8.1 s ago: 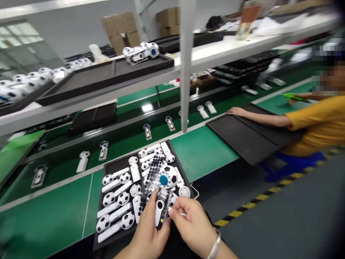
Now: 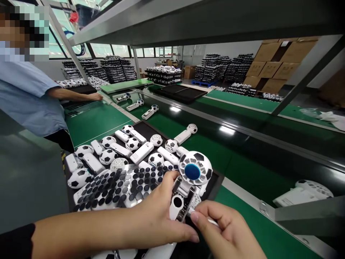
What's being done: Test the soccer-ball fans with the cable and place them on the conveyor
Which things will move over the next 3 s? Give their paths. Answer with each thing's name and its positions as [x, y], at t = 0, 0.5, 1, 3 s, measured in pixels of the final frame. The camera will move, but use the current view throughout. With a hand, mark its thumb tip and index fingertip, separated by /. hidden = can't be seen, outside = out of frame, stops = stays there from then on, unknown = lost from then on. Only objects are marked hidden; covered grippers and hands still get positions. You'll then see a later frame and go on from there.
white charging cable: [205, 218] [231, 193] [231, 194] hidden
soccer-ball fan: [186, 187] [170, 151] [196, 137] hidden
left hand: [199, 241]/[182, 175] [180, 178]/[175, 151] [208, 147]/[201, 131] [206, 145]/[200, 139]
right hand: [191, 211]/[197, 238] [232, 192]/[228, 210] [233, 191]/[227, 212] unknown

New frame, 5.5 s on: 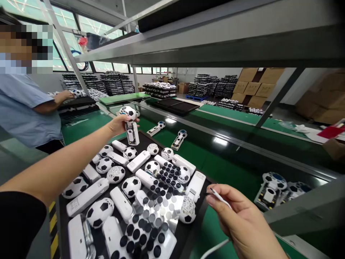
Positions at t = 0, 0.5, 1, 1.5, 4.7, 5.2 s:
white charging cable: [218, 196] [200, 217] [189, 228] [184, 246] [317, 225] [226, 207]
soccer-ball fan: [130, 124] [177, 223] [176, 218] [178, 222] hidden hidden
soccer-ball fan: hidden hidden hidden hidden [245, 158] [240, 196]
left hand: [136, 114]/[137, 120] [186, 200]/[190, 200] [186, 182]/[195, 191] [187, 186]/[187, 185] [235, 160]/[230, 159] [219, 166]/[222, 178]
right hand: [208, 192]/[206, 191] [194, 215]/[188, 216] [186, 226]/[176, 238] [193, 233]/[186, 238] [316, 218]/[308, 252] [229, 201]/[231, 227]

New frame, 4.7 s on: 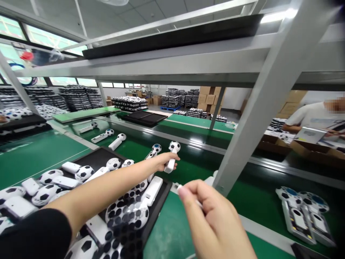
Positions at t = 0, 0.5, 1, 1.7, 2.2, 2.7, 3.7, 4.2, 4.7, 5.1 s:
white charging cable: [181, 190] [146, 198] [148, 194] [158, 199] [166, 203] [164, 186] [162, 194] [171, 191] [180, 187] [148, 192]
soccer-ball fan: [172, 157] [121, 182] [123, 177] [146, 162] [199, 175] [199, 175] [199, 175] [199, 175] [199, 175] hidden
soccer-ball fan: [153, 152] [153, 152] [153, 152] [153, 152] [170, 161] [152, 170] [137, 173] [164, 154] [171, 165] [171, 165]
soccer-ball fan: [118, 141] [118, 141] [118, 141] [118, 141] [118, 141] [118, 141] [118, 141] [118, 141] [144, 151] [123, 181]
left hand: [180, 160]/[178, 160] [142, 167]/[150, 176] [141, 176]/[146, 177] [162, 176]/[158, 163] [175, 161]/[171, 160] [162, 197]/[165, 166] [159, 206]/[162, 169] [172, 157]/[165, 148] [156, 146]/[154, 147] [140, 200]/[150, 171]
right hand: [175, 186]/[178, 209] [145, 192]/[150, 213] [145, 191]/[149, 209] unknown

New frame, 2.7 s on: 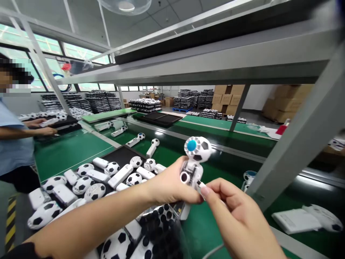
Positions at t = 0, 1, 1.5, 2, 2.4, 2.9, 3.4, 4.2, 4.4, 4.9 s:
white charging cable: [203, 187] [200, 196] [211, 193] [224, 190] [184, 192] [181, 204] [188, 196] [206, 191] [183, 194] [166, 201]
soccer-ball fan: [192, 169] [192, 170] [192, 154] [203, 166] [203, 166] [203, 166] [203, 166] hidden hidden hidden
soccer-ball fan: [153, 147] [153, 147] [153, 147] [171, 150] [171, 178] [172, 181] [183, 175] [222, 178] stops
left hand: [202, 198]/[198, 166] [199, 208]/[196, 169] [194, 158]/[186, 148] [177, 146]/[175, 147] [176, 199]/[179, 171] [176, 216]/[173, 188] [178, 194]/[174, 176] [175, 183]/[172, 168] [162, 205]/[157, 181] [164, 226]/[159, 183]
right hand: [202, 184]/[203, 200] [196, 192]/[200, 212] unknown

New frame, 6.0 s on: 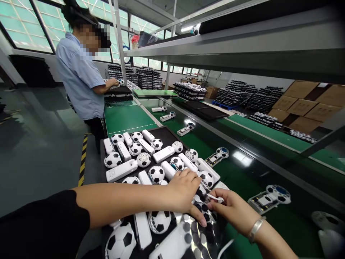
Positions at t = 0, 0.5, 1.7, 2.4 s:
white charging cable: [215, 198] [242, 201] [234, 231] [231, 237]
left hand: [210, 227]/[205, 180] [152, 140]/[157, 137] [216, 257]/[221, 210] [213, 256]/[217, 199]
right hand: [208, 204]/[213, 206] [231, 197]/[227, 196] [227, 226]/[212, 223] [235, 234]/[222, 234]

